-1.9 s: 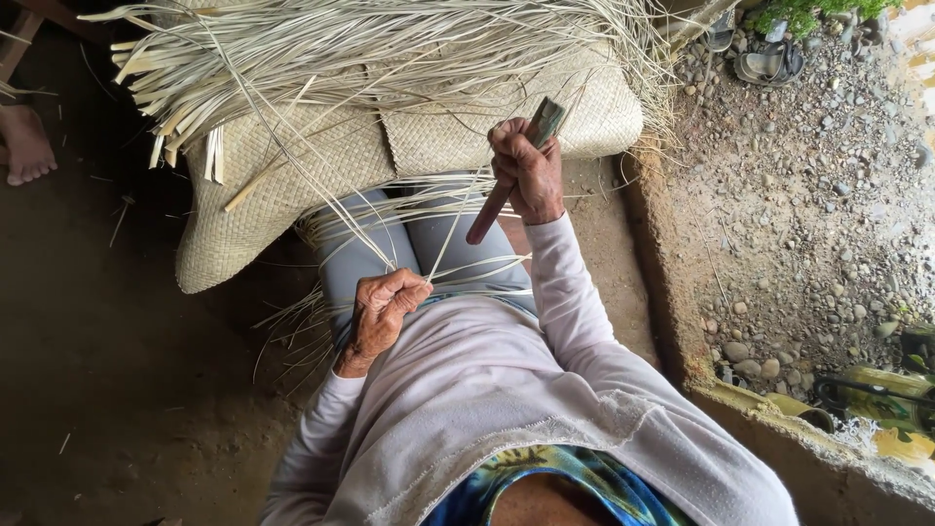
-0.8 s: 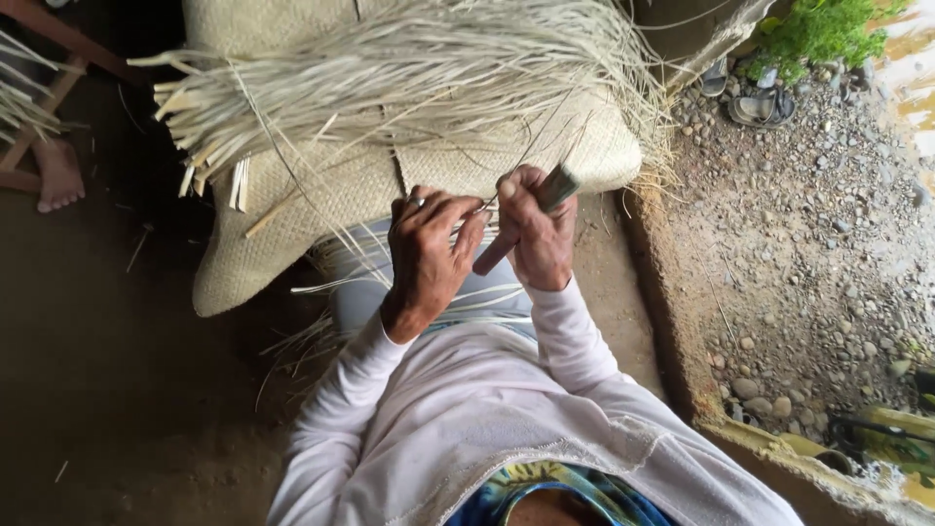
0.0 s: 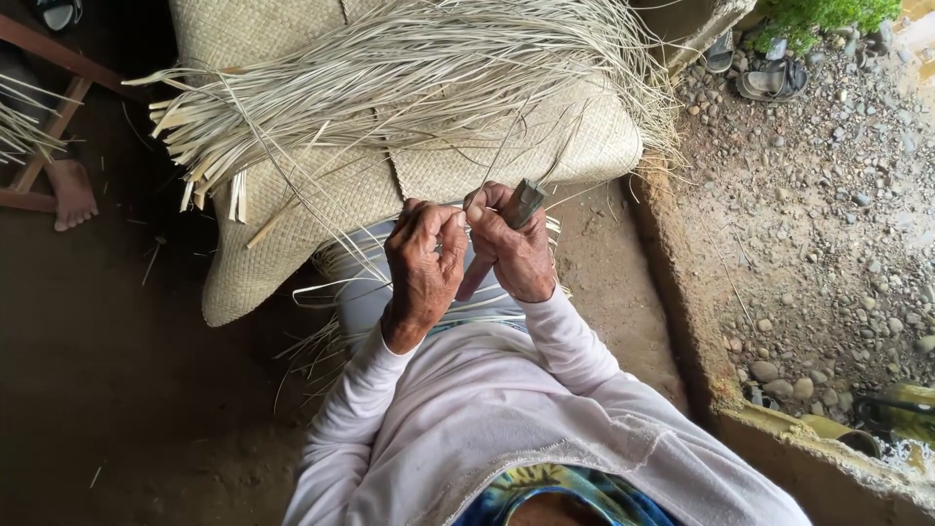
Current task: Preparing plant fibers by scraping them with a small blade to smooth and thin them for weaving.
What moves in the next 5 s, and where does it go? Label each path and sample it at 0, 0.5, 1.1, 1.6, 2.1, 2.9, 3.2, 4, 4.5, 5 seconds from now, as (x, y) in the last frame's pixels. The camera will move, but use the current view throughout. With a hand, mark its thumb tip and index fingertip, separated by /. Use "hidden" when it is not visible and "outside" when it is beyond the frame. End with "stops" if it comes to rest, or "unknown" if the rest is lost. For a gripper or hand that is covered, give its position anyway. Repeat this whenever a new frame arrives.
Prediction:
small blade with long handle: (500, 240) (508, 233) (584, 180) (517, 226) (462, 264) (448, 199) (423, 213) (501, 118) (546, 140) (466, 259)
thin pale fiber strip: (470, 209) (476, 209) (517, 238) (423, 208) (426, 244) (429, 244) (419, 249) (458, 239) (446, 233) (430, 274)
left hand: (459, 211)/(462, 221) (469, 225)/(472, 237) (487, 279)/(488, 292) (403, 252)/(404, 258) (414, 249)/(412, 259) (423, 252)/(426, 264) (430, 259)/(430, 267) (425, 281)/(423, 296) (422, 267)/(425, 278) (428, 272)/(438, 272)
right hand: (470, 209)/(475, 217) (477, 213)/(476, 215) (579, 148)/(583, 154) unknown

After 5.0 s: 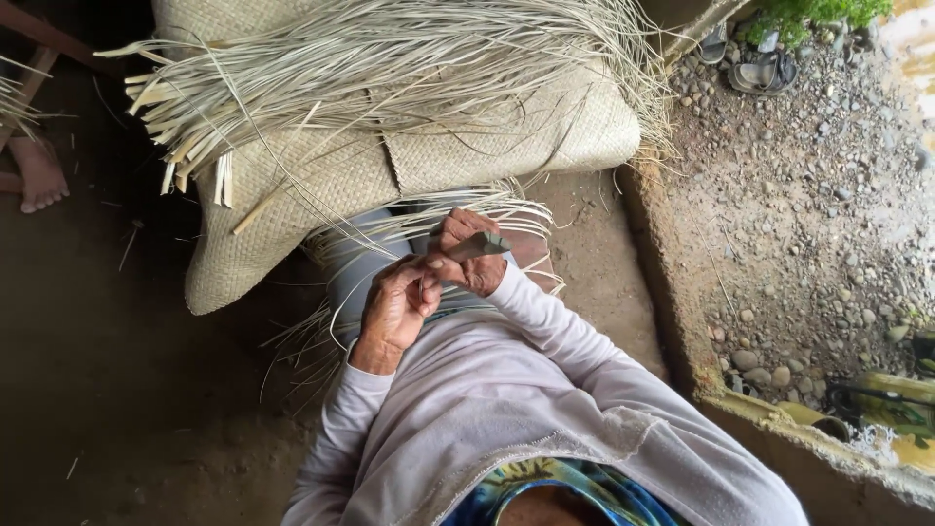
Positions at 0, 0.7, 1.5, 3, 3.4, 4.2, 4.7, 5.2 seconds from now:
small blade with long handle: (465, 251) (632, 98) (528, 284) (499, 174) (479, 186) (474, 197) (475, 211) (456, 243)
thin pale fiber strip: (428, 266) (494, 224) (480, 239) (456, 210) (449, 207) (438, 208) (440, 207) (426, 215)
left hand: (425, 264)/(435, 264) (408, 288)/(404, 302) (475, 248)/(483, 253) (454, 228)/(451, 229) (455, 223)/(453, 213) (441, 217)/(448, 217) (439, 213)/(446, 216) (425, 187)/(431, 194)
right hand: (423, 266)/(443, 256) (597, 113)/(595, 145) (466, 252)/(478, 232) (455, 213)/(461, 219) (449, 222)/(454, 233) (440, 229)/(443, 236) (435, 239)/(440, 249) (426, 269)/(431, 276)

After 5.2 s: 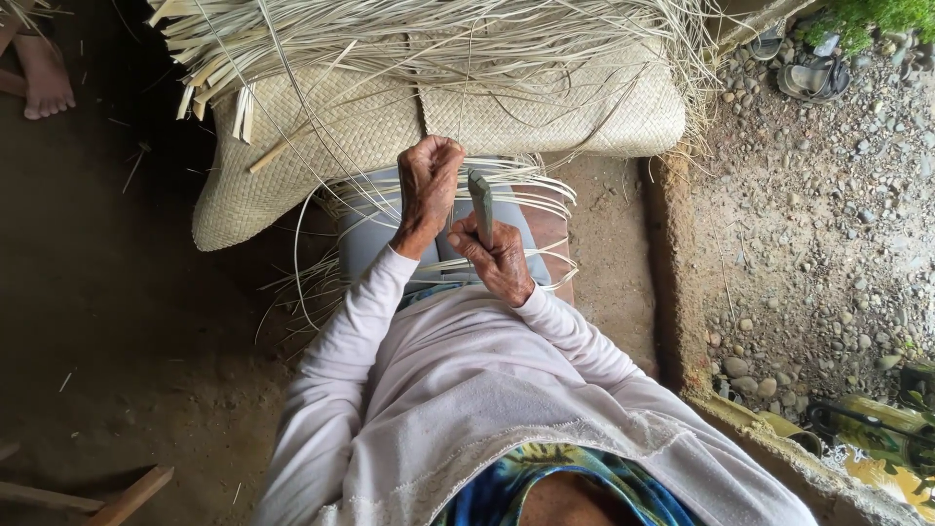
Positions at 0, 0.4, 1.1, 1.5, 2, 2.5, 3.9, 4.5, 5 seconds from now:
small blade with long handle: (484, 216) (474, 227) (539, 139) (537, 143) (545, 137) (583, 75) (428, 197) (472, 121) (709, 88)
thin pale fiber strip: (454, 183) (447, 179) (477, 173) (475, 175) (479, 179) (491, 180) (427, 232) (458, 224) (487, 193)
left hand: (456, 153)/(461, 161) (447, 97)/(455, 105) (463, 194)/(462, 207) (463, 189)/(468, 204) (469, 201)/(468, 218) (473, 239)/(469, 253) (434, 241)/(437, 247) (447, 255)/(447, 269) (410, 244)/(412, 245)
right hand: (449, 239)/(453, 248) (442, 250)/(446, 256) (477, 168)/(481, 179) (471, 180)/(477, 187) (473, 186)/(481, 190) (521, 104)/(520, 107) (426, 223)/(450, 225) (461, 154)/(482, 183) (677, 93)/(670, 112)

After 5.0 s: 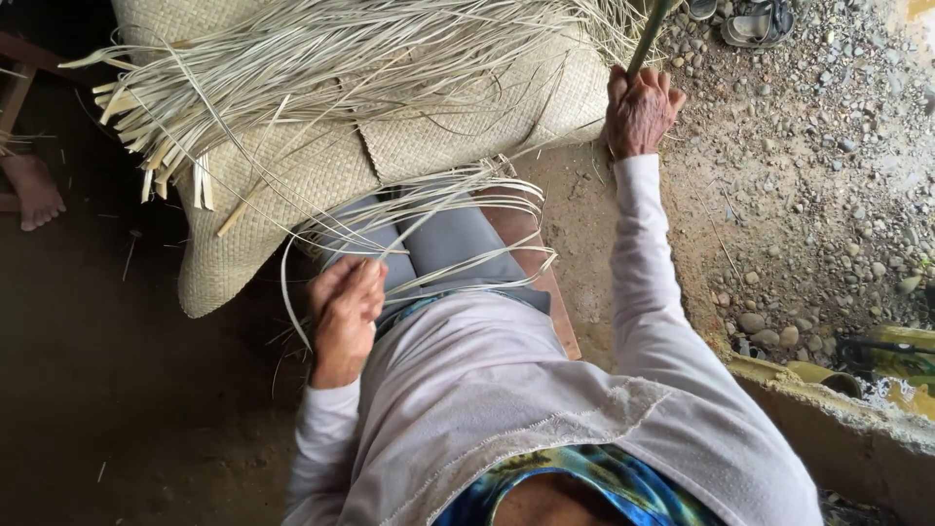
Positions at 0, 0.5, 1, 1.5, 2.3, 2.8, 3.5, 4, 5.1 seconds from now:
small blade with long handle: (643, 51) (433, 219) (428, 207) (568, 96) (551, 152) (520, 142) (485, 190) (451, 261) (521, 279)
thin pale fiber strip: (446, 202) (408, 255) (412, 249) (446, 210) (460, 193) (441, 149) (422, 200) (387, 222) (293, 262)
left hand: (374, 268)/(376, 268) (397, 252)/(400, 261) (406, 255)/(404, 267) (361, 278)/(357, 288) (382, 263)/(378, 249) (434, 251)/(437, 251) (426, 213)/(431, 205) (375, 208)/(386, 215) (56, 147)/(34, 146)
right hand: (613, 63)/(613, 82) (401, 247)/(411, 237) (406, 231)/(424, 241) (545, 122)/(548, 144) (518, 177)/(509, 181) (453, 187)/(456, 199) (432, 221)/(438, 226) (418, 271)/(424, 269) (492, 334)/(489, 330)

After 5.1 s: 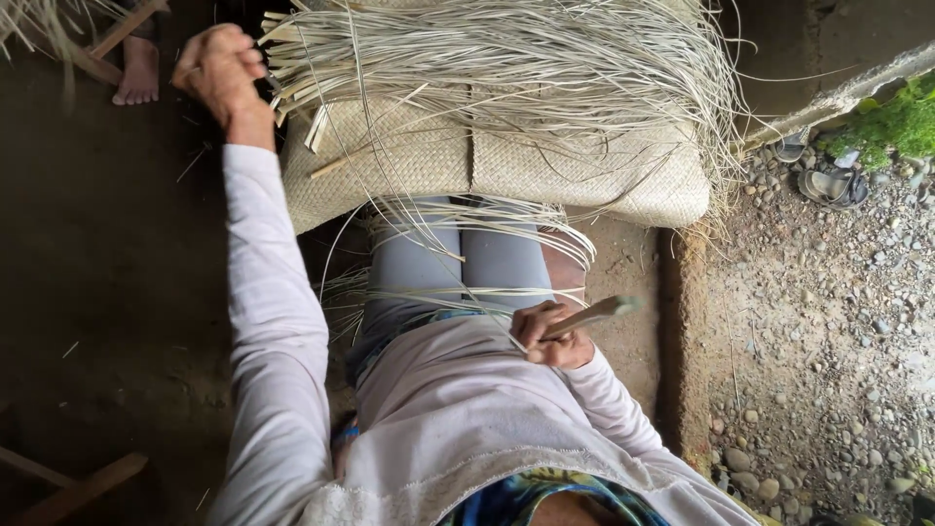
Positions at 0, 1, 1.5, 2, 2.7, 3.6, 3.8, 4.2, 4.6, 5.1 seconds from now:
small blade with long handle: (581, 319) (816, 151) (698, 110) (661, 125) (736, 148) (673, 80) (664, 70) (492, 139) (524, 142) (619, 156)
thin pale fiber strip: (387, 219) (610, 210) (554, 147) (558, 143) (570, 164) (531, 122) (443, 129) (452, 185) (473, 180) (493, 188)
left hand: (235, 40)/(218, 31) (388, 245)/(396, 238) (527, 168)/(531, 143) (546, 160)/(544, 156) (501, 169)/(489, 178) (370, 144)/(361, 164) (410, 171)/(405, 183) (442, 193)/(447, 196) (460, 188)/(467, 191) (437, 190)/(444, 192)
right hand: (535, 356)/(533, 351) (782, 146)/(819, 161) (604, 117)/(604, 125) (563, 145)/(572, 155) (643, 149)/(653, 162) (863, 33)/(846, 9) (627, 81)/(619, 90) (465, 164)/(463, 187) (481, 171)/(482, 187) (551, 181)/(552, 187)

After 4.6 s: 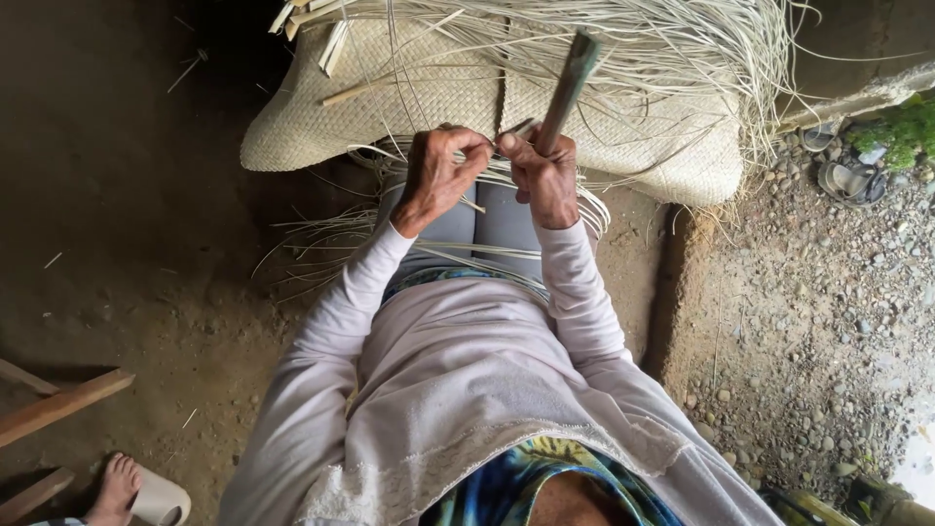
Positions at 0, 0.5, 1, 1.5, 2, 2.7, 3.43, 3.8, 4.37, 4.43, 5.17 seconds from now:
small blade with long handle: (560, 105) (662, 133) (822, 135) (614, 88) (599, 92) (737, 132) (539, 145) (542, 141) (658, 118) (694, 128) (549, 186)
thin pale fiber strip: (497, 142) (516, 153) (822, 97) hidden hidden hidden hidden hidden hidden hidden hidden
thin pale fiber strip: (402, 88) (402, 88) (402, 88) (411, 53) (532, 97) (578, 152) (650, 161) (657, 168) (593, 190) (593, 190) (598, 203)
left hand: (481, 149)/(488, 153) (452, 148)/(459, 151) (389, 110)/(374, 92) outside (497, 112)/(501, 117) (492, 173)/(491, 177) (519, 196)/(513, 203) (514, 200)/(511, 210) (499, 214)/(495, 223) (488, 212)/(484, 221) (502, 208)/(493, 221)
right hand: (508, 133)/(507, 150) (583, 153)/(583, 159) (790, 94)/(771, 126) (591, 120)/(582, 127) (561, 118)/(538, 127) (701, 163)/(681, 167) (521, 164)/(529, 193) (525, 162)/(534, 194) (633, 135)/(634, 149) (676, 134)/(668, 149) (519, 196)/(519, 201)

